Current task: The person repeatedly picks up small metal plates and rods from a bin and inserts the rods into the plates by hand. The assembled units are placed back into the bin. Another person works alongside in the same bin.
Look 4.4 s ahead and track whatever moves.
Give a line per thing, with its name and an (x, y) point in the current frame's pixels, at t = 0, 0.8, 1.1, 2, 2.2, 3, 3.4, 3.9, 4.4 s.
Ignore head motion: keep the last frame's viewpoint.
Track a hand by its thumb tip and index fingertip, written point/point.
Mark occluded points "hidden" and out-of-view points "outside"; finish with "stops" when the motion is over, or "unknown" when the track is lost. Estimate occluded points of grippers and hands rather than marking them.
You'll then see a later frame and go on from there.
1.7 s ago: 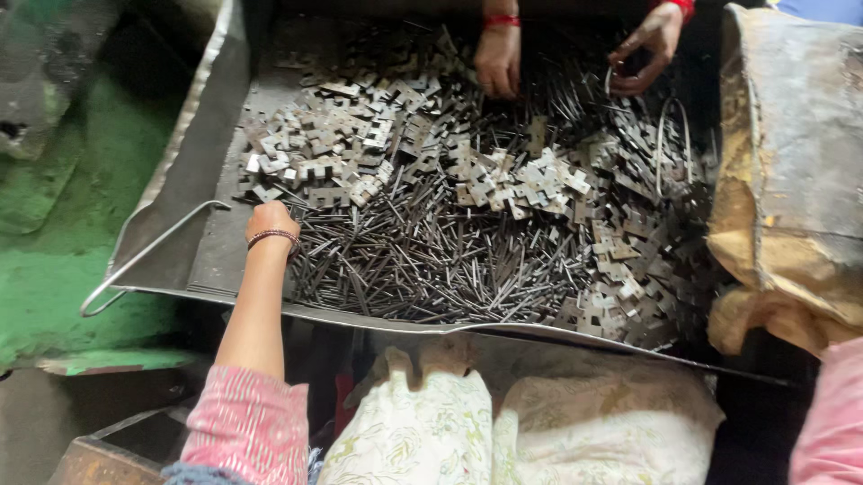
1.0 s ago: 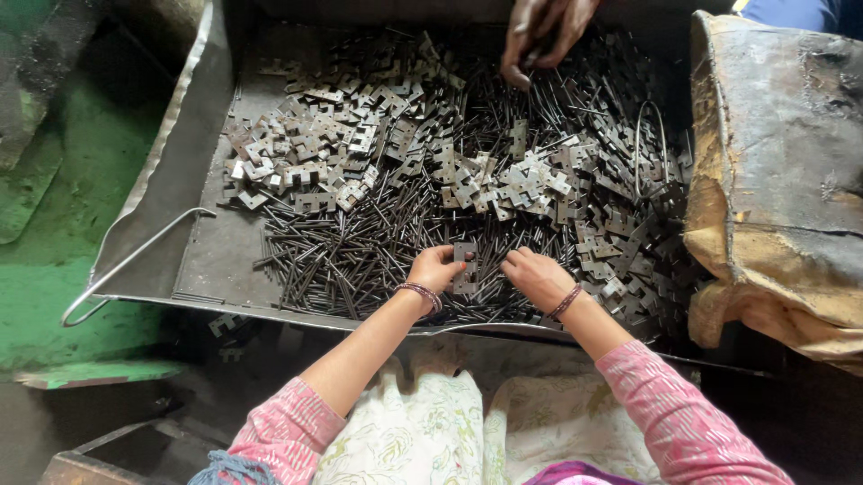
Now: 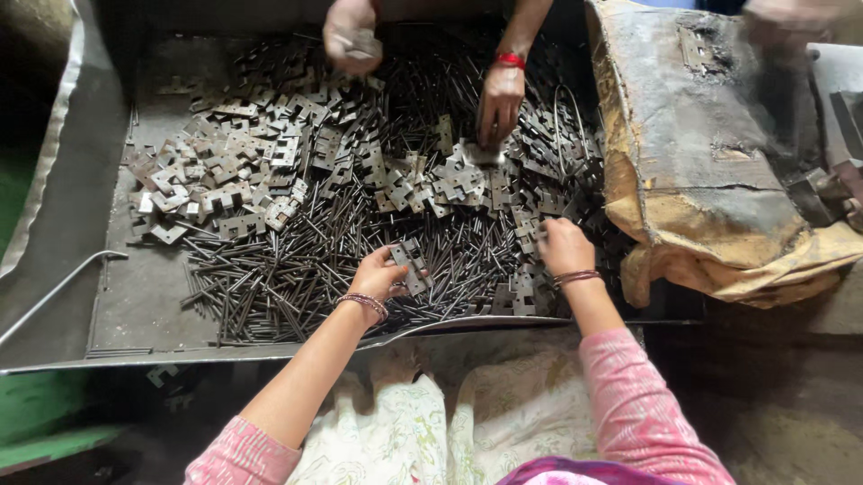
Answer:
notched metal hinge plate: (410, 265) (401, 270) (405, 268) (412, 271) (409, 275) (407, 265) (431, 257) hidden hidden
notched metal hinge plate: hidden (519, 224) (521, 228) (433, 268) (411, 279) (413, 263) (435, 259) hidden hidden
notched metal hinge plate: (240, 226) (240, 226) (240, 226) (240, 226) (240, 226) (240, 226) (240, 226) (253, 222) (315, 217)
left hand: (405, 271)/(410, 251) (404, 262)/(404, 251) (406, 260)/(407, 250) (405, 255)/(413, 254) (403, 253)/(415, 255) (405, 254)/(416, 255) (416, 259)/(421, 250) (246, 225)/(248, 215) (309, 221)/(307, 215)
right hand: (536, 240)/(537, 225) (522, 233)/(530, 217) (521, 242)/(522, 228) (463, 265)/(440, 258) (427, 292)/(416, 288) (405, 291)/(405, 256) (430, 282)/(429, 248) unknown

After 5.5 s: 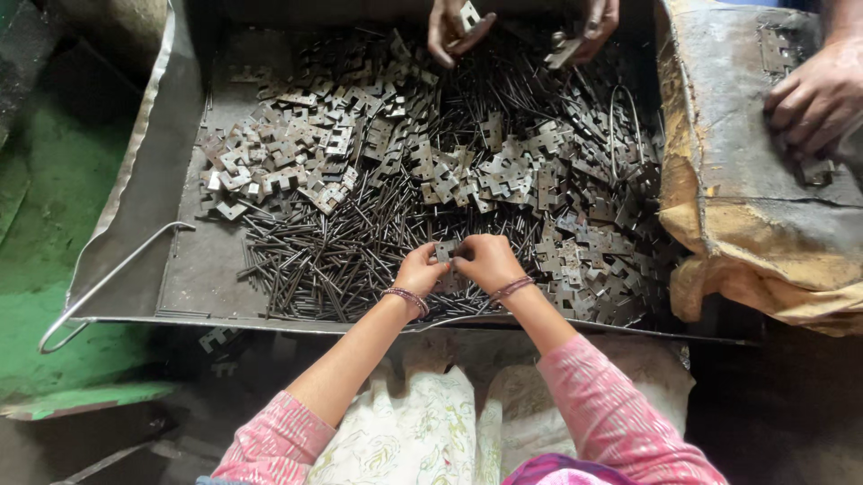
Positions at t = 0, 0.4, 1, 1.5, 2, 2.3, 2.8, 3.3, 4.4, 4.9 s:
notched metal hinge plate: (446, 260) (445, 263) (440, 257) (441, 252) (438, 251) (433, 247) (477, 249) hidden hidden hidden
notched metal hinge plate: hidden hidden (540, 240) (451, 242) (449, 248) (442, 251) (482, 251) hidden hidden hidden
left hand: (448, 264)/(451, 250) (444, 262)/(450, 247) (438, 259)/(445, 243) (440, 254)/(446, 240) (438, 256)/(442, 235) (439, 255)/(444, 237) (434, 254)/(441, 229) (335, 185)/(332, 176) (439, 248)/(447, 242) (450, 243)/(443, 228)
right hand: (456, 260)/(460, 250) (499, 241)/(506, 236) (541, 251)/(550, 240) (461, 242)/(463, 233) (455, 253)/(456, 235) (442, 273)/(446, 235) (485, 262)/(485, 236) (788, 184)/(787, 170) (499, 230)/(495, 225) (479, 255)/(488, 254)

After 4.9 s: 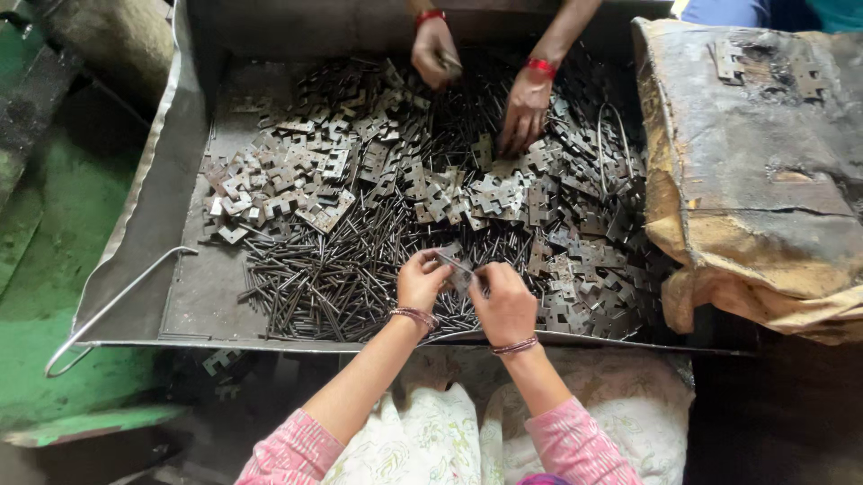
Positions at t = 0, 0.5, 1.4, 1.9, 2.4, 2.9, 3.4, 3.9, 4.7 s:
notched metal hinge plate: (453, 265) (454, 268) (453, 274) (446, 271) (515, 247) (801, 157) (789, 166) (789, 166) hidden
notched metal hinge plate: hidden hidden (492, 252) (456, 270) (521, 246) (809, 154) (803, 164) (803, 164) hidden
notched metal hinge plate: (326, 213) (326, 213) (326, 213) (326, 213) (326, 213) (341, 200) (358, 214) (452, 276) (452, 274)
left hand: (449, 265)/(442, 250) (446, 265)/(441, 252) (445, 266)/(447, 251) (444, 269)/(451, 254) (416, 249)/(421, 235) (336, 215)/(337, 207) (351, 220)/(351, 219) (452, 275)/(455, 265) (449, 271)/(455, 259)
right hand: (476, 277)/(485, 276) (510, 265)/(520, 263) (500, 273)/(508, 255) (459, 287)/(467, 257) (535, 261)/(539, 233) (784, 191)/(786, 173) (575, 227)/(563, 218) (486, 266)/(478, 257) (565, 268)/(575, 259)

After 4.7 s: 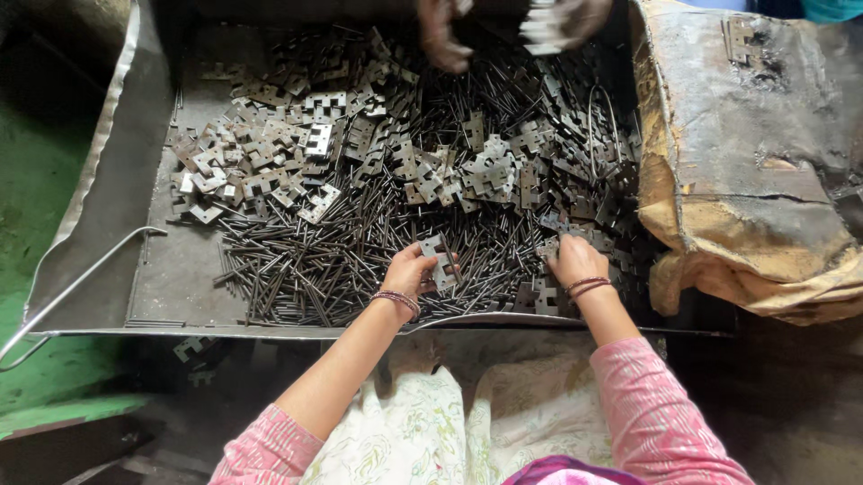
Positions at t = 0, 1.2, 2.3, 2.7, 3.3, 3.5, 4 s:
notched metal hinge plate: (438, 263) (431, 257) hidden hidden (805, 160) stops
notched metal hinge plate: (550, 249) (441, 252) hidden hidden (819, 159) stops
notched metal hinge plate: (320, 203) (320, 203) (316, 189) (344, 209) (363, 202) (416, 239) (431, 261)
left hand: (435, 260)/(441, 248) (427, 254)/(437, 242) (324, 207)/(324, 200) (331, 217)/(339, 209) (359, 213)/(362, 210) (418, 229)/(423, 226) (440, 260)/(440, 251)
right hand: (551, 257)/(562, 248) (443, 262)/(445, 237) unknown

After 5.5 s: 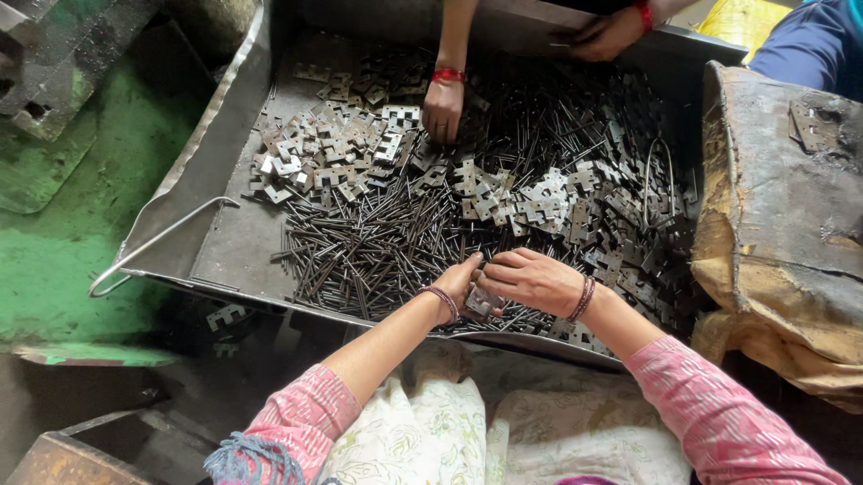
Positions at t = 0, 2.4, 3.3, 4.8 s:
notched metal hinge plate: (479, 292) hidden (859, 226) hidden
notched metal hinge plate: (485, 290) hidden outside hidden
left hand: (478, 252)/(495, 274) (353, 190)/(358, 188) (485, 292)/(492, 293) (489, 284)/(485, 283)

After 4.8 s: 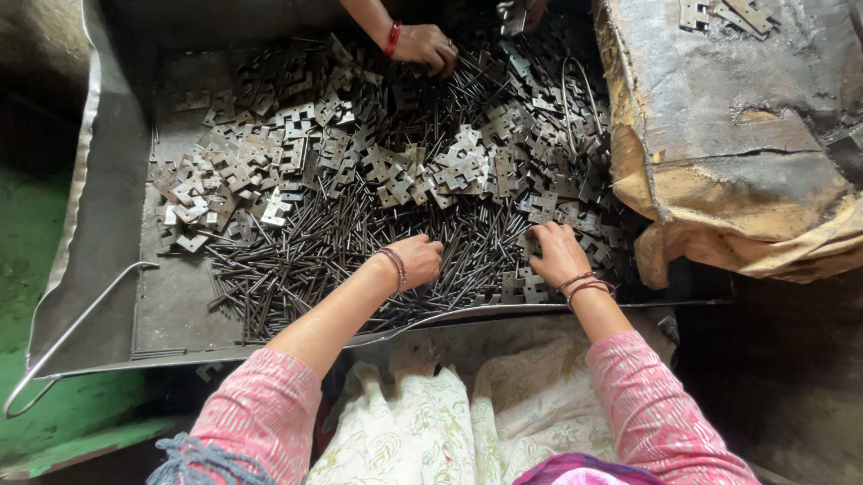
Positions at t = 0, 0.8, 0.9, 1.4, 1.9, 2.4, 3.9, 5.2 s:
notched metal hinge plate: hidden (428, 275) (425, 271) (418, 252) (418, 247) (419, 250) (419, 260) (428, 251)
thin metal rod: hidden hidden (442, 252) (423, 246) (424, 242) (424, 247) (429, 259) (433, 250)
left hand: (424, 272)/(421, 273) (439, 267)/(437, 261) (433, 259)/(432, 256) (408, 242)/(416, 238) (414, 245)/(420, 235) (410, 241)/(417, 235) (420, 240)/(427, 244) (427, 252)/(434, 239)
right hand: (536, 259)/(531, 237) (456, 255)/(452, 240) (455, 249)/(451, 239) (438, 268)/(430, 253) (439, 258)/(435, 241) (524, 251)/(523, 230) (503, 237)/(485, 228) (437, 269)/(442, 235)

